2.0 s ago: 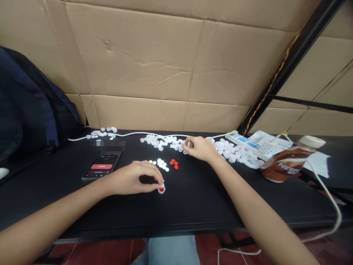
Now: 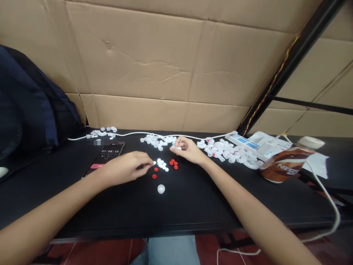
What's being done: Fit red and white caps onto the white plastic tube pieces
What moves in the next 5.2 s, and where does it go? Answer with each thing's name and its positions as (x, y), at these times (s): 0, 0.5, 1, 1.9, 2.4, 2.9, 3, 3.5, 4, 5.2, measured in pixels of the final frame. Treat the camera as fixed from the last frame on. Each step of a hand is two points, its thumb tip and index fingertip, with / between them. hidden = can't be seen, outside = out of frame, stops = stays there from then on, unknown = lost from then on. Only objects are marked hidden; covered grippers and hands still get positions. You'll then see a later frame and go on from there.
white plastic screw cap: (161, 189) (161, 189) (161, 189) (155, 165) (156, 164) (156, 161) (157, 163) (157, 162) (158, 162) hidden
white plastic tube piece: (177, 147) (176, 148) (175, 147) (161, 162) (161, 168) (162, 165) (162, 165) (162, 166) (163, 167) hidden
left hand: (148, 167)/(153, 168) (160, 187)/(166, 191) (159, 193)/(163, 194) (156, 170)/(157, 165) (157, 168)/(159, 164) (156, 162)/(157, 161) (156, 164)/(156, 164) (156, 167)/(157, 160) (156, 166)/(156, 165) (150, 151)/(150, 151)
right hand: (172, 149)/(179, 148) (171, 151)/(175, 149) (172, 151)/(174, 146) (162, 169)/(159, 163) (161, 167)/(162, 165) (162, 165)/(163, 163) (162, 166)/(163, 163) (162, 167)/(162, 163) (161, 167)/(163, 165) (203, 139)/(203, 140)

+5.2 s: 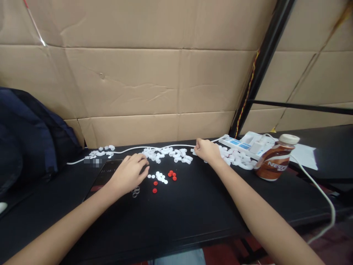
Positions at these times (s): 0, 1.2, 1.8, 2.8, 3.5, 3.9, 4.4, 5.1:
small red disc: (155, 191) (155, 191) (154, 189) (160, 199) hidden hidden hidden hidden
small white disc: (149, 176) (149, 176) hidden (148, 179) (159, 198) (161, 199) (161, 198) hidden
left hand: (148, 166)/(149, 166) (118, 172)/(118, 168) (154, 190)/(157, 194) (148, 179)/(150, 181) (159, 201)/(164, 203) (159, 203)/(163, 205) (160, 206)/(163, 201) (159, 196)/(163, 198)
right hand: (198, 147)/(198, 148) (188, 148)/(191, 152) (185, 150)/(190, 154) (184, 152)/(188, 155) stops

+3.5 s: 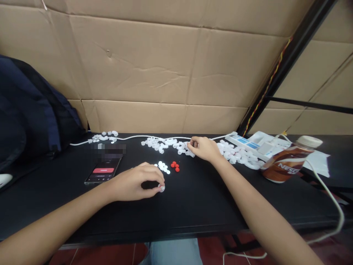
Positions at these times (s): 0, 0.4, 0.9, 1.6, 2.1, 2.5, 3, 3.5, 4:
left hand: (161, 190)/(166, 192) (160, 192)/(164, 193) (161, 194)/(164, 190) (161, 185)/(165, 187) (160, 186)/(170, 179) (160, 189)/(165, 185) (162, 188)/(164, 190) (163, 189)/(170, 182) (155, 181)/(158, 184)
right hand: (189, 144)/(192, 147) (189, 144)/(192, 148) (188, 144)/(192, 148) (187, 145)/(190, 148) (185, 147)/(188, 150) (184, 150)/(185, 152) stops

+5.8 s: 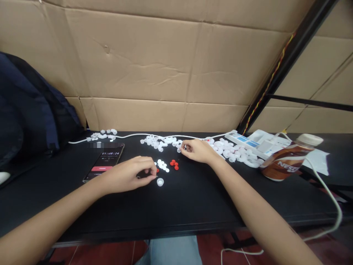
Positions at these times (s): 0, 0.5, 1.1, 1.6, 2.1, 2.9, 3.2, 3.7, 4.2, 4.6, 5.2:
white plastic screw cap: (160, 182) (160, 182) (160, 182) (158, 185) (156, 173) (154, 166) (153, 166) (153, 165) (154, 167) (153, 167) (156, 161)
white plastic tube piece: hidden hidden hidden (183, 151) (167, 158) (160, 164) (160, 166) (161, 161) (160, 166) (160, 170) (161, 166)
left hand: (153, 176)/(153, 178) (155, 181)/(161, 184) (157, 188)/(164, 183) (158, 190)/(162, 185) (156, 178)/(161, 175) (158, 171)/(155, 167) (159, 171)/(155, 169) (159, 169)/(155, 167) (159, 173)/(156, 169) (159, 172)/(155, 167) (157, 163)/(156, 159)
right hand: (183, 150)/(184, 151) (183, 150)/(184, 151) (183, 150)/(183, 151) (184, 152)/(180, 149) (166, 161)/(165, 158) (160, 170)/(163, 167) (159, 170)/(162, 170) (161, 167)/(163, 163) (161, 172)/(164, 169) (159, 170)/(162, 167) (160, 166)/(165, 163)

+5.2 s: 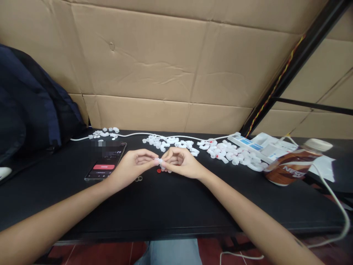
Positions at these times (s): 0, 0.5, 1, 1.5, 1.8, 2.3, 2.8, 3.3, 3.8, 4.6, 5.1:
white plastic screw cap: (158, 161) (161, 160) (158, 162) (158, 164) (158, 164) (165, 159) hidden hidden hidden hidden hidden
small red disc: (159, 171) (159, 171) (159, 171) (159, 171) (159, 171) (159, 171) (159, 171) (159, 171) (161, 175) (163, 181) (164, 187)
left hand: (160, 163)/(159, 159) (158, 165)/(159, 164) (157, 165)/(157, 158) (160, 169)/(159, 160) (159, 165)/(160, 167) (159, 169)/(161, 162) (150, 163)/(152, 162) (159, 152)/(160, 152) (161, 188)/(168, 190) (162, 184)/(167, 185) (154, 168)/(160, 163)
right hand: (163, 167)/(167, 164) (163, 159)/(167, 160) (163, 163)/(164, 161) (163, 166)/(162, 162) (163, 166)/(162, 161) (169, 159)/(168, 155) (210, 142)/(211, 141) (199, 139)/(203, 143) (197, 139)/(201, 143) (196, 140)/(199, 144) (195, 140)/(198, 145)

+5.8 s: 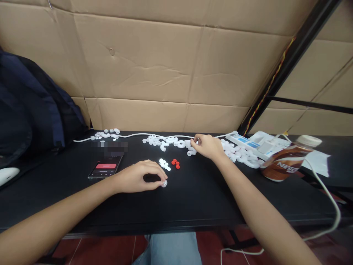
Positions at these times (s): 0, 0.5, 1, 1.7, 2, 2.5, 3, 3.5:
white plastic screw cap: (164, 183) (164, 183) (164, 183) (164, 183) (164, 183) (164, 183) (162, 183) (156, 166)
white plastic tube piece: hidden hidden hidden hidden hidden (188, 146) (172, 149) (168, 152)
small white disc: (164, 183) (164, 183) (164, 183) (164, 183) (164, 183) (164, 183) (162, 183) (156, 166)
left hand: (163, 183)/(166, 184) (139, 160)/(137, 163) (139, 166)/(139, 168) (162, 178)/(166, 180) (163, 179)/(169, 180) (162, 189)/(168, 182) (162, 188)/(167, 185) (158, 170)/(160, 166)
right hand: (192, 140)/(196, 144) (192, 141)/(195, 144) (192, 141)/(195, 145) (191, 141)/(195, 145) (191, 141)/(195, 145) (185, 144)/(185, 145) (171, 152)/(171, 151) (171, 155)/(168, 152)

